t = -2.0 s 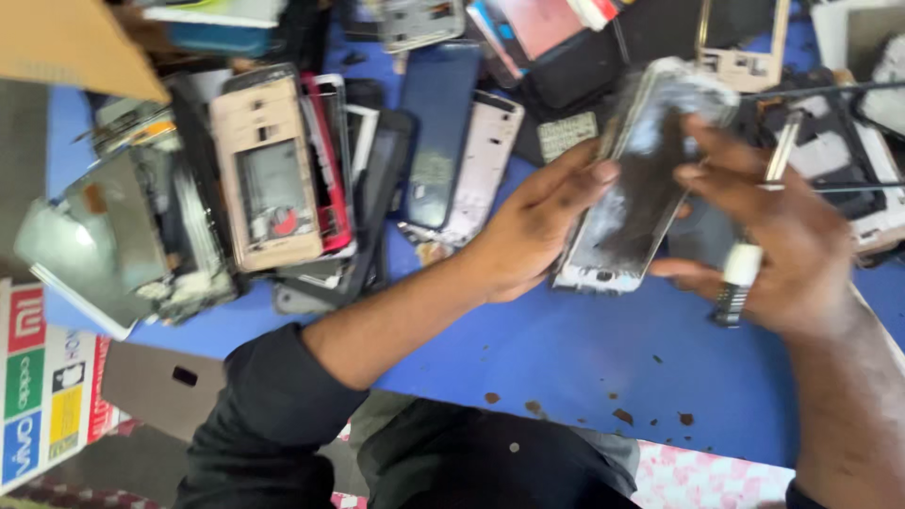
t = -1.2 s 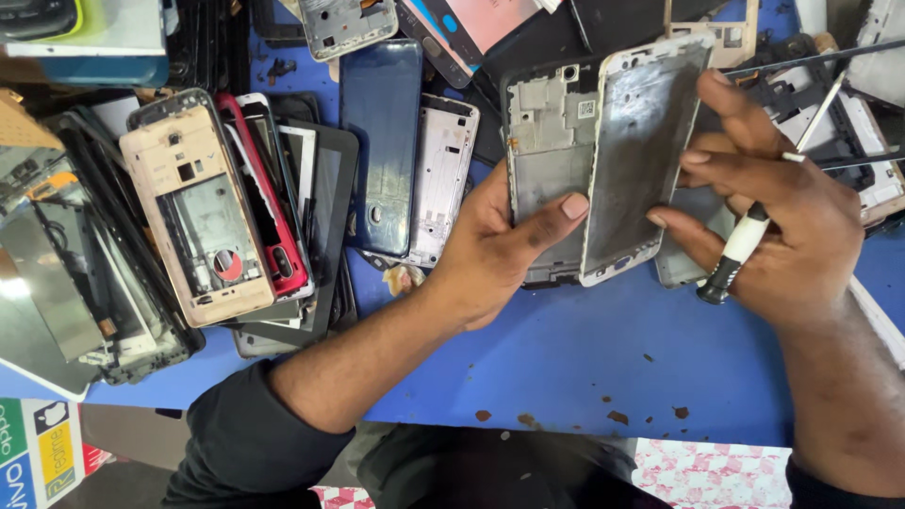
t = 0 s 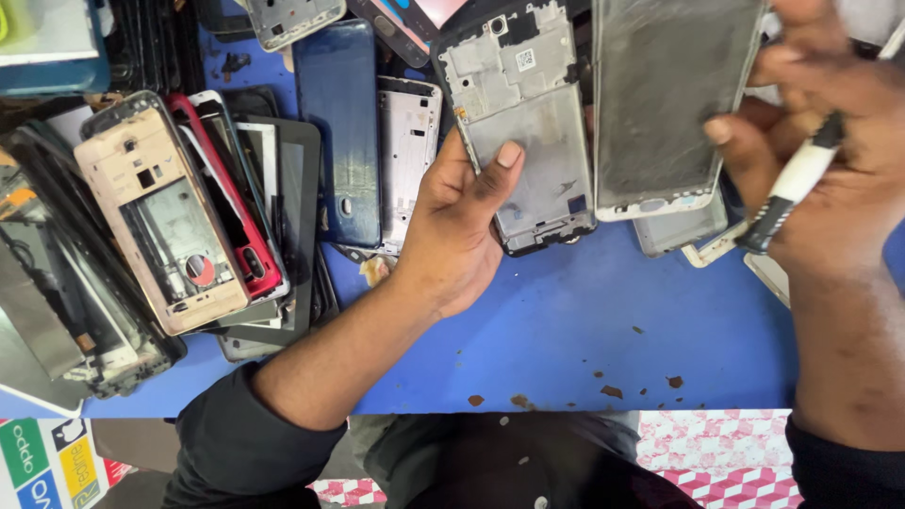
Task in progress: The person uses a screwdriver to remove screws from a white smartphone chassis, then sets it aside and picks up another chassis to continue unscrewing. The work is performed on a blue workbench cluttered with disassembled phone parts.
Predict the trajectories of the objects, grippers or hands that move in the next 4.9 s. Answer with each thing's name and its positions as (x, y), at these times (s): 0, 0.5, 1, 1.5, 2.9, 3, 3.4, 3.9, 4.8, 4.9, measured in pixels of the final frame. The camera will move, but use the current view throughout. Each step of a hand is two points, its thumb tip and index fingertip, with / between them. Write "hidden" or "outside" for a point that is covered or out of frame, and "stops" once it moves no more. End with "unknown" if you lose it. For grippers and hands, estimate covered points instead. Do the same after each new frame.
white-rimmed smartphone chassis: (673, 88) (598, 141) (526, 93) (519, 92) (521, 105) stops
black-edged grey metal phone chassis: (518, 130) (520, 153) (444, 134) (443, 140) (444, 158) stops
black and white screwdriver: (814, 153) (748, 172) (807, 224) (747, 239) (724, 242) (724, 240) (719, 237) (732, 232) (711, 242) (717, 235)
left hand: (516, 151)/(522, 104) (560, 197)/(551, 147) (492, 146)/(494, 122) (500, 160)/(501, 132) (498, 160)/(502, 132) (499, 161)/(501, 131) (501, 160)/(503, 131) (501, 160)/(504, 135) (496, 157)/(499, 137) (494, 158)/(496, 134)
right hand: (723, 135)/(771, 76) (647, 182)/(674, 133) (796, 199)/(712, 163) (653, 188)/(672, 167) (629, 228)/(648, 201) (630, 229)/(647, 200) (628, 221)/(646, 196) (640, 226)/(646, 200) (624, 229)/(635, 199) (636, 230)/(642, 197)

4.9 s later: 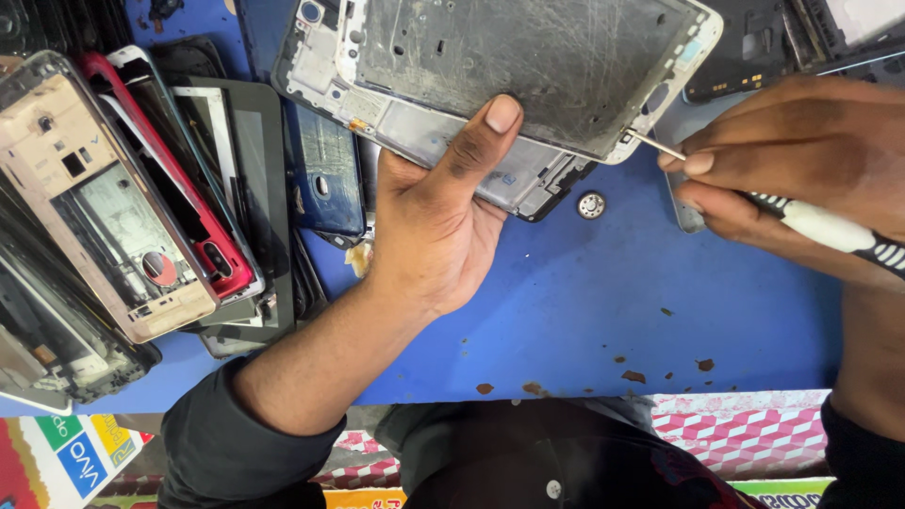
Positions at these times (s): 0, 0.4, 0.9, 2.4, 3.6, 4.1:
black and white screwdriver: (792, 212) (788, 211) (783, 216) (769, 221) (769, 215) (772, 214)
right hand: (677, 203)/(692, 164) (678, 199)/(696, 162) (671, 200)/(688, 169) (672, 204)/(686, 178) (667, 188)/(681, 170) (659, 186)/(680, 167)

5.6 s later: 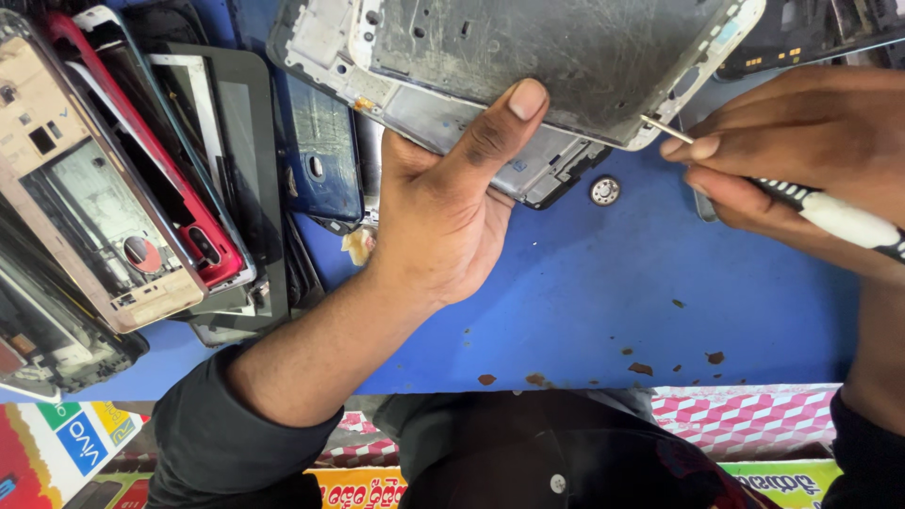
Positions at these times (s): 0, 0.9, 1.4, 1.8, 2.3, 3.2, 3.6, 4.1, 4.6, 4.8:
black and white screwdriver: (803, 201) (816, 196) (790, 212) (821, 194) (813, 205) (810, 205) (816, 201) (821, 199) (828, 192) (829, 191)
right hand: (685, 182)/(696, 162) (703, 175)/(721, 154) (675, 197)/(672, 162) (709, 176)/(716, 155) (696, 186)/(710, 161) (700, 194)/(707, 159) (704, 197)/(707, 161) (706, 200)/(711, 161) (716, 188)/(723, 152) (713, 193)/(722, 155)

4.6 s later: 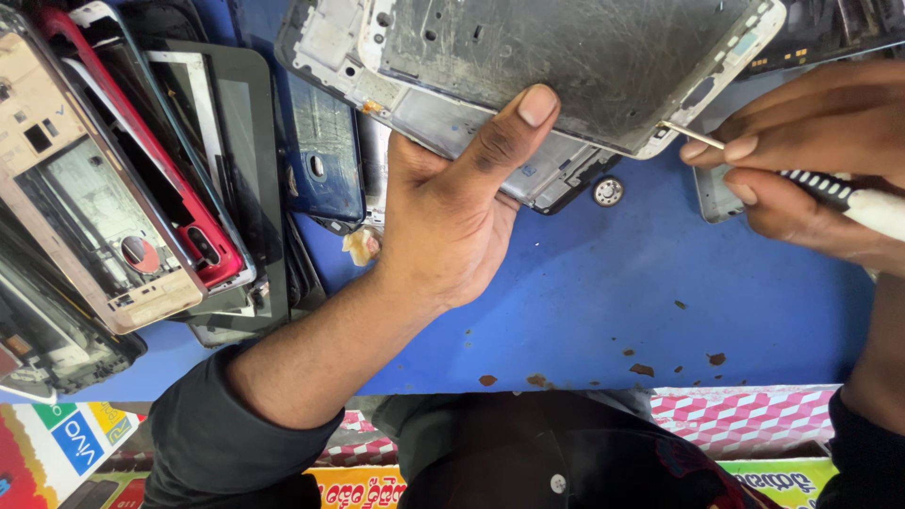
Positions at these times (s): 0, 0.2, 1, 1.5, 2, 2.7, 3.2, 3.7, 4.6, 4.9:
white-rimmed smartphone chassis: (568, 44) (566, 43) (562, 41) (561, 40) (560, 41) (557, 39) (552, 29) (559, 9) outside (559, 1)
black and white screwdriver: (834, 195) (834, 195) (840, 195) (821, 200) (831, 188) (816, 205) (819, 224) (874, 188) outside outside
left hand: (533, 115)/(522, 74) (533, 115)/(522, 74) (531, 111)/(522, 76) (533, 113)/(520, 80) (531, 114)/(515, 66) (528, 109)/(516, 68) (519, 102)/(519, 67) (521, 108)/(521, 53) (533, 106)/(515, 24) (533, 106)/(515, 23)
right hand: (720, 191)/(728, 155) (718, 196)/(728, 157) (730, 183)/(740, 152) (706, 193)/(719, 158) (714, 171)/(718, 141) (694, 187)/(701, 155) (700, 213)/(692, 174) (737, 203)/(719, 163) (784, 96)/(845, 52) (796, 97)/(859, 72)

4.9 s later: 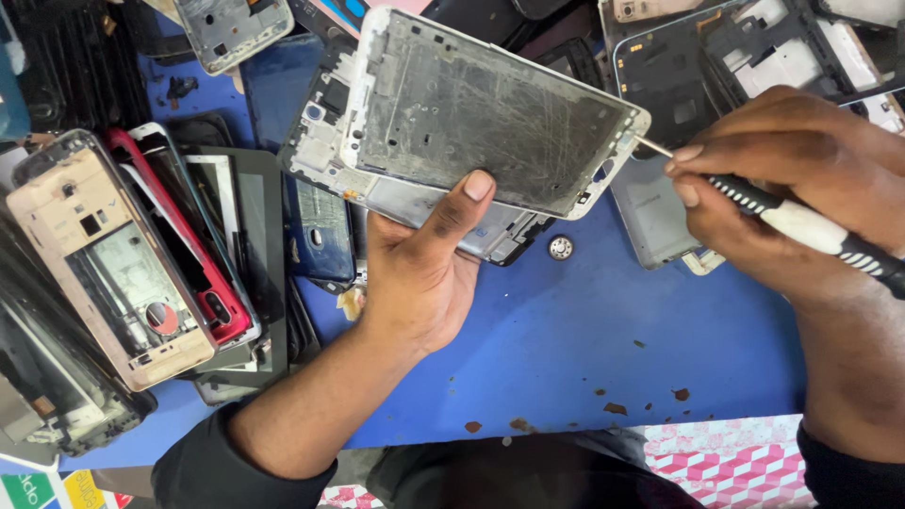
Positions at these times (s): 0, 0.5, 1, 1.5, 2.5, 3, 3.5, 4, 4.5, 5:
white-rimmed smartphone chassis: (491, 116) (493, 119) (494, 120) (494, 119) (654, 179) (596, 200) (495, 138) (739, 7) (638, 59) (576, 113)
black-edged grey metal phone chassis: (407, 189) (410, 188) (411, 189) (412, 190) (562, 252) (563, 286) (433, 205) (424, 148) (433, 147) (465, 167)
black and white screwdriver: (781, 215) (796, 220) (796, 220) (806, 207) (881, 206) (778, 200) (695, 169) (834, 147) (741, 214) (678, 244)
left hand: (479, 187)/(463, 130) (479, 187)/(460, 129) (479, 187)/(463, 131) (481, 190)/(455, 126) (611, 166)/(569, 77) (616, 230)/(558, 118) (491, 198)/(478, 163) (434, 171)/(464, 121) (433, 178)/(464, 131) (453, 219)/(488, 127)
right hand: (666, 175)/(693, 158) (682, 173)/(712, 157) (671, 170)/(697, 149) (688, 152)/(718, 132) (788, 266)/(879, 160) (693, 223)/(720, 179) (638, 155)/(633, 104) (789, 100)/(787, 61) (662, 159)/(649, 128) (579, 236)/(624, 182)

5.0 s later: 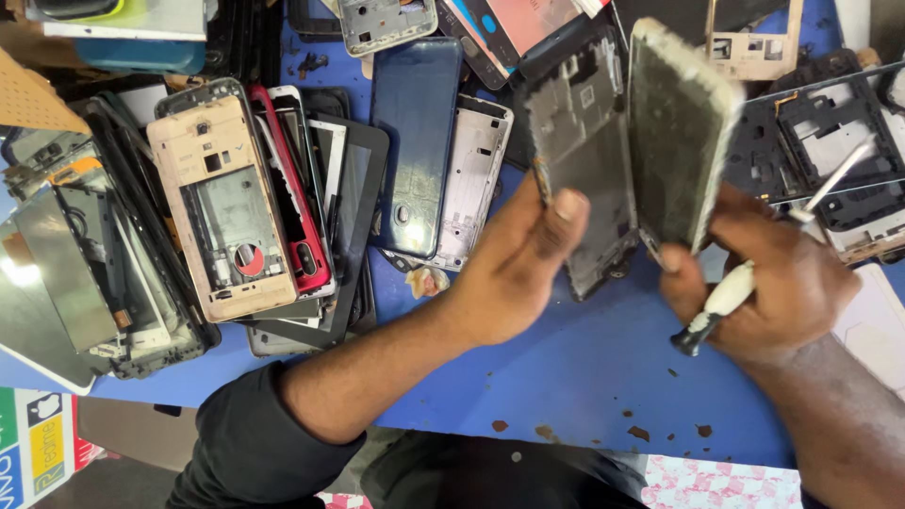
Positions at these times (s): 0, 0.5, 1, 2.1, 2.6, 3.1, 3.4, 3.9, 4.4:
white-rimmed smartphone chassis: (682, 141) (586, 158) (557, 162) (581, 130) (605, 112) (589, 137) (600, 165) (614, 191) (617, 197)
black-edged grey metal phone chassis: (583, 167) (572, 192) (538, 190) (500, 132) (519, 146) (507, 137) (526, 140) (551, 152) (560, 156)
black and white screwdriver: (756, 266) (685, 285) (702, 297) (730, 292) (758, 278) (702, 290) (787, 321) (735, 312) (757, 318)
left hand: (576, 205)/(600, 140) (612, 267)/(607, 162) (527, 225)/(580, 138) (501, 161)/(593, 138) (469, 167)/(540, 120) (534, 176)/(590, 136) (574, 195)/(600, 139) (586, 235)/(613, 177) (584, 236)/(603, 164)
right hand: (664, 247)/(711, 207) (589, 296)/(630, 238) (594, 305)/(631, 260) (634, 253)/(651, 247) (669, 225)/(682, 228) (635, 255)/(638, 255) (751, 363)/(715, 251) (676, 267)/(713, 242) (692, 269)/(717, 252)

